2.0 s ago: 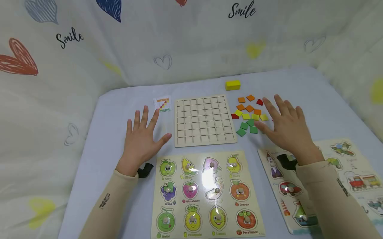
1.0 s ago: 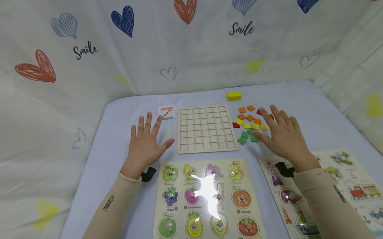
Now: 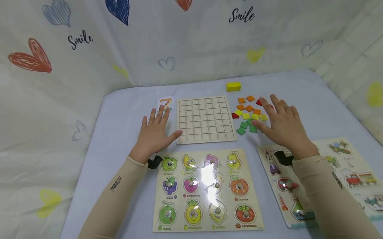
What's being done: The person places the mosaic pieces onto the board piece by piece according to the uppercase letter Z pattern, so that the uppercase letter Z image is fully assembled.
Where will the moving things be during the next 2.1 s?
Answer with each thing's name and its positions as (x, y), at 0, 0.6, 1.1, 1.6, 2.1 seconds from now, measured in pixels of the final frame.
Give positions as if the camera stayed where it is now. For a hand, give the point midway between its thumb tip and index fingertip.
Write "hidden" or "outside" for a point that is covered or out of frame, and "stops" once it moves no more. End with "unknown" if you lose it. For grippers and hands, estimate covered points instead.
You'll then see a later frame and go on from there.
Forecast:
orange square tile: (242, 100) (242, 100) (242, 100) (239, 99) (218, 97)
left hand: (180, 119) (191, 126) unknown
right hand: (263, 110) (253, 105) (247, 99) (246, 100) (224, 98)

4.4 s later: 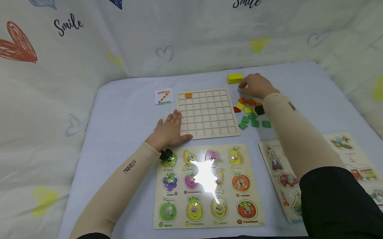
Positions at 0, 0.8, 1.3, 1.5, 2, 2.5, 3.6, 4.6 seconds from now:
orange square tile: (251, 92) (252, 92) (233, 91) (221, 92) (199, 94) (195, 95) stops
right hand: (245, 89) (258, 92) (238, 91) (226, 92) (205, 94) (200, 94) (227, 94) (248, 102)

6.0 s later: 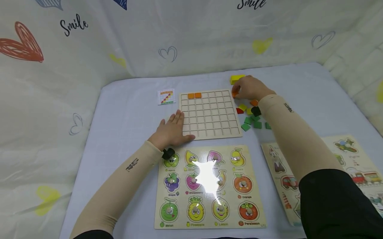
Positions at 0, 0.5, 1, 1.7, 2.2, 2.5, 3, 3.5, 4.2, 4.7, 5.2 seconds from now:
orange square tile: (235, 94) (219, 94) (206, 95) stops
orange square tile: (254, 103) hidden hidden hidden hidden hidden (264, 100) (265, 101) (243, 96) (221, 94) (212, 94)
right hand: (240, 95) (223, 94) (209, 94) (215, 94) (244, 101) (253, 104) (264, 104) (269, 103) (248, 98) (227, 95) (217, 94)

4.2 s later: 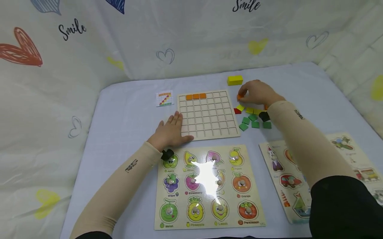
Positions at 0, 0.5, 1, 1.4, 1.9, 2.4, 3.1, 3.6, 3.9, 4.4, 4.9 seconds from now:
orange square tile: (240, 97) (219, 95) (210, 95) stops
orange square tile: (262, 106) (262, 106) (262, 106) (262, 106) (262, 106) (262, 106) (272, 107) (269, 107) (264, 105) (238, 99) (219, 94)
right hand: (245, 99) (224, 96) (214, 95) (213, 96) (223, 96) (251, 99) (272, 108) (273, 108) (269, 106) (244, 101) (226, 95)

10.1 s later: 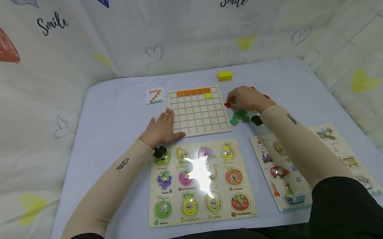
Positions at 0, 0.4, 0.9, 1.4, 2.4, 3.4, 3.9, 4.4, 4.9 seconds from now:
red quarter-circle tile: (228, 105) (228, 102) (229, 101) (212, 96) (201, 97) (201, 97) (201, 97) (201, 97) hidden
yellow square tile: hidden hidden hidden hidden hidden (240, 104) (234, 102) (210, 101) (201, 103)
right hand: (235, 105) (231, 106) (235, 102) (218, 97) (210, 97) (245, 105) (239, 102) (215, 101) (206, 103)

